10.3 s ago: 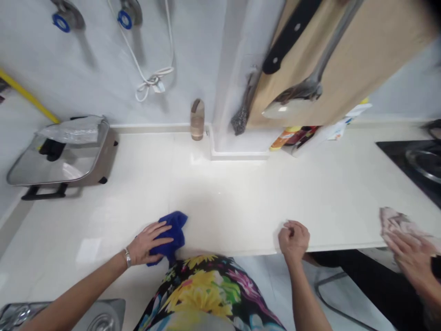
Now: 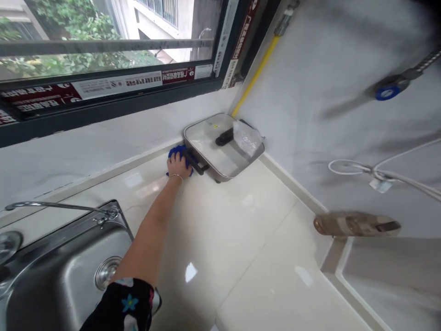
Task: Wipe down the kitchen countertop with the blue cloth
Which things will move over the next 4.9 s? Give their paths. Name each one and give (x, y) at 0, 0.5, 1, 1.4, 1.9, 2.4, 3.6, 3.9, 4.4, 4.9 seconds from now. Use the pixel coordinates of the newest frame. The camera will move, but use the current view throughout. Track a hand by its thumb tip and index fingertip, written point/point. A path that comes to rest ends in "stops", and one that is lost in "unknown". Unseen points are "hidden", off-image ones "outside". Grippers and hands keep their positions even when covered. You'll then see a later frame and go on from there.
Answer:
blue cloth: (179, 157) (200, 178) (250, 230) outside outside outside outside outside outside outside
left hand: (190, 166)/(184, 156) (206, 187)/(204, 176) (254, 250)/(257, 232) outside (265, 269)/(262, 247) stops

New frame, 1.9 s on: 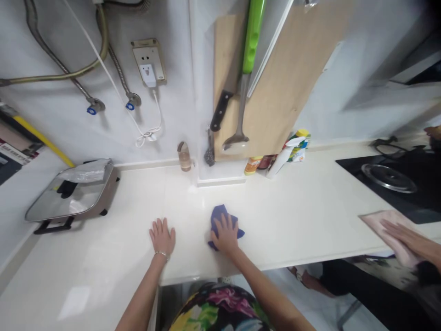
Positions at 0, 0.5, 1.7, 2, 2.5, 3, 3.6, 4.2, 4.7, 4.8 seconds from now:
blue cloth: (225, 225) (260, 229) (261, 181) (260, 182) (256, 201) (258, 192) (256, 191) (263, 235) (322, 240) (337, 238)
right hand: (214, 231)/(217, 218) (251, 237)/(249, 225) (253, 180)/(256, 173) (251, 183)/(255, 175) (250, 206)/(247, 196) (251, 195)/(250, 185) (248, 192)/(249, 184) (253, 243)/(252, 228) (312, 239)/(314, 228) (324, 237)/(328, 228)

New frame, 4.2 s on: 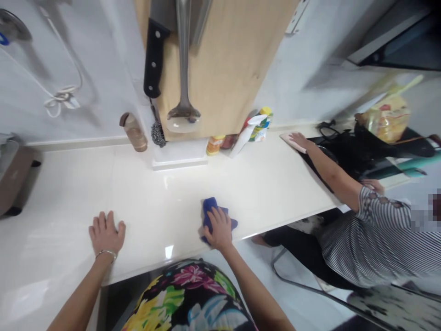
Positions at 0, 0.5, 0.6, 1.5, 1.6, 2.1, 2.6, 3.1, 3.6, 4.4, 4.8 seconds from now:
blue cloth: (216, 218) (265, 215) (276, 212) (213, 180) (203, 180) (159, 195) (190, 222) (177, 195) (142, 180) (144, 182) (145, 216)
left hand: (120, 221)/(110, 213) (121, 222)/(110, 213) (121, 222)/(110, 213) (119, 225)/(110, 215) (119, 226)/(110, 216) (119, 228)/(110, 217) (120, 228)/(111, 217) (120, 229)/(112, 218) (123, 230)/(112, 218) (126, 229)/(113, 218) (120, 229)/(114, 218)
right hand: (207, 226)/(207, 212) (258, 215)/(261, 205) (267, 212)/(272, 203) (201, 182)/(208, 173) (192, 181)/(199, 172) (150, 206)/(149, 193) (193, 235)/(181, 226) (172, 206)/(171, 193) (135, 189)/(136, 176) (135, 188)/(138, 175) (138, 229)/(134, 214)

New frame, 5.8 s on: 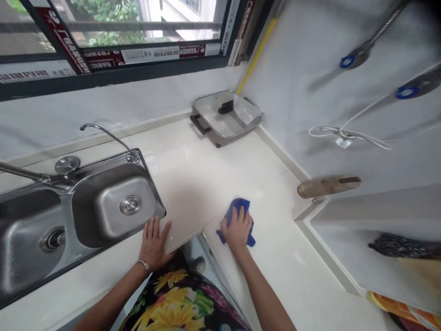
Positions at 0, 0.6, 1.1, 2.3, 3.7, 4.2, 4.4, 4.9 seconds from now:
blue cloth: (238, 220) (211, 208) (222, 240) (229, 251) (151, 245) (164, 191) (159, 173) (148, 154)
left hand: (172, 248)/(170, 222) (173, 248)/(171, 221) (156, 261)/(155, 239) (122, 287)/(110, 264) outside/(65, 320) (76, 302)/(83, 289) stops
right hand: (226, 220)/(235, 207) (198, 214)/(204, 199) (209, 250)/(212, 231) (219, 251)/(223, 235) (159, 259)/(141, 258) (158, 195)/(152, 186) (153, 176)/(148, 165) (140, 160)/(136, 148)

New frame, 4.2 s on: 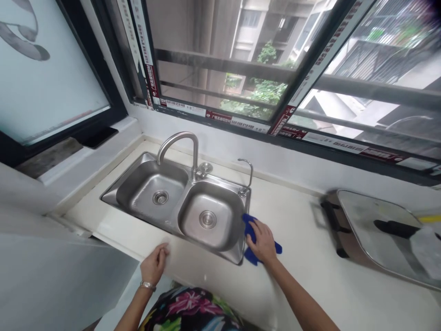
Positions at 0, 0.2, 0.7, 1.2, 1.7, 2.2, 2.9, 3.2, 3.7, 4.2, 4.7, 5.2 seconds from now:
blue cloth: (258, 238) (260, 217) (259, 194) (255, 219) (257, 260) (263, 214) (257, 200) (257, 213) (255, 229) (251, 212) (247, 209) (257, 225)
left hand: (163, 251)/(167, 246) (162, 251)/(166, 247) (163, 251)/(165, 248) (163, 252)/(166, 247) (175, 263)/(179, 257) (184, 264)/(187, 259) stops
right hand: (250, 235)/(249, 222) (253, 215)/(256, 203) (249, 193)/(253, 183) (246, 217)/(246, 212) (249, 260)/(243, 248) (255, 213)/(254, 202) (249, 201)/(249, 196) (247, 212)/(247, 208) (245, 226)/(243, 219) (241, 214)/(239, 206) (238, 211)/(237, 203) (247, 222)/(247, 214)

